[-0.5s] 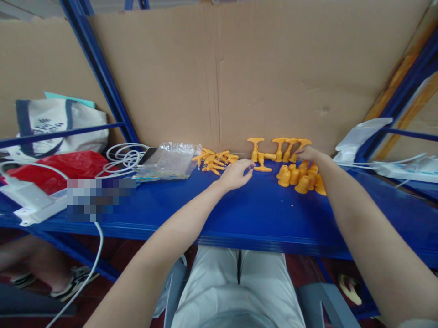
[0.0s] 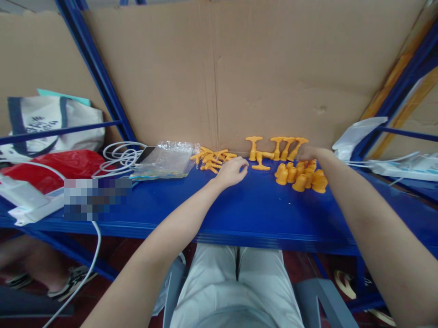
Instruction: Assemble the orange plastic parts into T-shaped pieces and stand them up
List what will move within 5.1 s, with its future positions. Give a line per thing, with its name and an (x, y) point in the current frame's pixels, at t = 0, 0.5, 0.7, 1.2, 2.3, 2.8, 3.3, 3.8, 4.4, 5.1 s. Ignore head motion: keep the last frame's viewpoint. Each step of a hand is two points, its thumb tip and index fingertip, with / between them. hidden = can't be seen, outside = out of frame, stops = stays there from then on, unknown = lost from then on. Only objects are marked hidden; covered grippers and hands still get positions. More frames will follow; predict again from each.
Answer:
orange T-handle with metal screw: hidden (222, 163) (222, 164) (237, 165) (243, 170) (243, 171) (238, 167) (237, 163) stops
orange bell-shaped base: hidden hidden (306, 139) (279, 154) (263, 169) (268, 164) (262, 167) (260, 165) stops
left hand: (244, 168)/(248, 169) (227, 171)/(229, 165) (226, 169)/(227, 169) (232, 163)/(230, 166) (241, 174)/(242, 177) (241, 174)/(241, 177) (238, 171)/(241, 166) (237, 168)/(238, 162) stops

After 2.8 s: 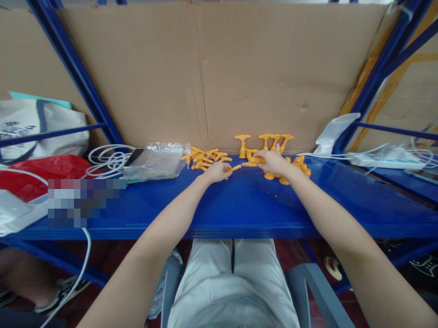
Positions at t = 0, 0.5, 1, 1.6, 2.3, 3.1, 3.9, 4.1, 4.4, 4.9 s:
orange T-handle with metal screw: (233, 169) (229, 165) (227, 161) stops
orange bell-shaped base: (257, 160) (250, 164) (249, 162) stops
left hand: (231, 172)/(232, 175) (229, 169)/(231, 164) (227, 166)/(228, 160) stops
right hand: (258, 163)/(251, 159) (249, 167)/(243, 162) (249, 167)/(243, 157) (249, 154)/(251, 159) (248, 160)/(248, 158) (250, 153)/(248, 157) stops

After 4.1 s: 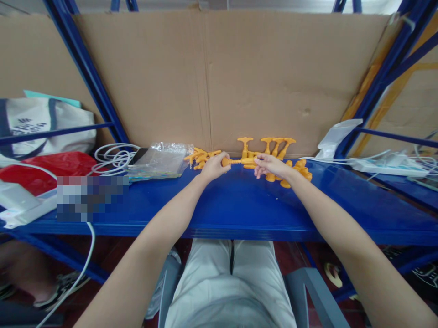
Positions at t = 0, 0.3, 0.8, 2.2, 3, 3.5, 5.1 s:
orange T-handle with metal screw: (227, 162) (228, 162) (227, 161) (228, 162) (228, 163) (230, 163) (295, 143)
orange bell-shaped base: (249, 161) (249, 161) (249, 161) (248, 161) (248, 162) (246, 164) (290, 155)
left hand: (228, 166)/(228, 161) (228, 166)/(229, 161) (228, 165)/(229, 161) (228, 166)/(229, 161) (228, 166)/(229, 161) (230, 167)/(232, 162) (231, 163)/(236, 151)
right hand: (250, 160)/(254, 161) (250, 159)/(253, 164) (251, 157)/(250, 160) (251, 160)/(252, 162) (251, 161)/(252, 163) (239, 172)/(235, 170) (285, 151)/(281, 150)

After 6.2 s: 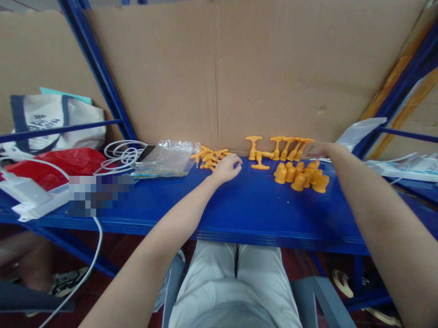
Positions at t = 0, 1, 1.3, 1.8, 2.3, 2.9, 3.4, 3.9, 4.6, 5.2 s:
orange T-handle with metal screw: hidden hidden hidden (217, 164) (216, 161) (215, 156) (230, 160) stops
orange bell-shaped base: hidden (307, 146) (275, 147) (255, 174) (254, 174) (253, 172) (256, 166) (257, 166) (255, 169) (259, 165)
left hand: (238, 165)/(242, 166) (237, 166)/(241, 167) (222, 162)/(225, 159) (219, 167)/(222, 163) (218, 161)/(220, 158) (218, 155)/(221, 156) (228, 161)/(237, 159) (233, 163)/(242, 162) (240, 166)/(247, 164) (233, 163)/(238, 163)
right hand: (306, 154)/(305, 154) (310, 142)/(307, 136) (276, 145)/(269, 141) (256, 175)/(247, 165) (251, 178)/(252, 172) (253, 174)/(247, 170) (255, 169)/(249, 164) (258, 168)/(253, 164) (253, 171)/(247, 167) (258, 168)/(253, 163)

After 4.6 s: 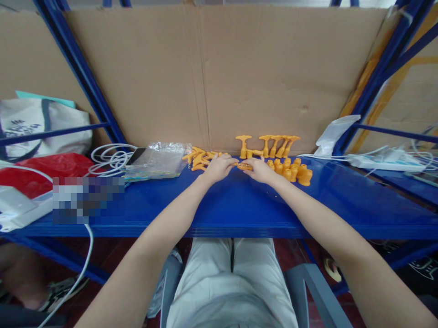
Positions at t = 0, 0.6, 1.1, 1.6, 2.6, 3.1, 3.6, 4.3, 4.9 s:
left hand: (231, 164)/(238, 162) (224, 162)/(229, 162) (224, 163)/(229, 163) (232, 163)/(240, 158) (229, 160)/(230, 148) (229, 163)/(228, 159) stops
right hand: (244, 169)/(238, 165) (248, 166)/(244, 162) (249, 167)/(244, 162) (243, 168)/(237, 162) (243, 164)/(242, 158) (245, 158)/(250, 157) (246, 162)/(249, 156) (247, 158)/(246, 155) (248, 151)/(250, 165)

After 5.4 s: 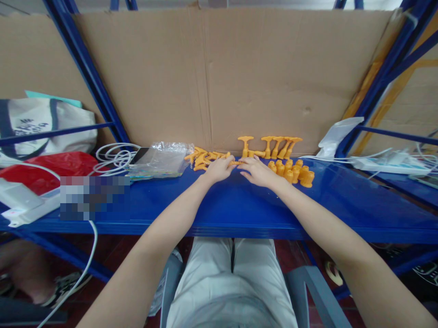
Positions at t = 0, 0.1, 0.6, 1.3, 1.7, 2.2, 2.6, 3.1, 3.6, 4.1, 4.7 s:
orange T-handle with metal screw: (231, 163) (232, 163) (251, 146) (242, 135) (239, 140) stops
orange bell-shaped base: (246, 164) (246, 164) (252, 162) (239, 149) (238, 152) stops
orange T-handle with metal screw: hidden hidden hidden hidden hidden hidden hidden (223, 163) (224, 161) (230, 162) (231, 169)
left hand: (233, 165)/(233, 162) (234, 165)/(236, 161) (227, 164)/(232, 151) (222, 164)/(225, 163) (221, 164)/(224, 164) (222, 165)/(225, 163) (221, 164)/(225, 164) (219, 168)/(223, 166) (216, 165)/(221, 164) (223, 162)/(225, 159) (230, 156)/(230, 157)
right hand: (241, 171)/(234, 169) (243, 172)/(233, 170) (249, 160)/(246, 157) (237, 148)/(235, 141) (238, 151)/(234, 146) (238, 151)/(235, 147) (241, 151)/(235, 146) (255, 159)/(253, 157) (270, 165)/(266, 162) (268, 168)/(264, 164) (263, 169)/(259, 164)

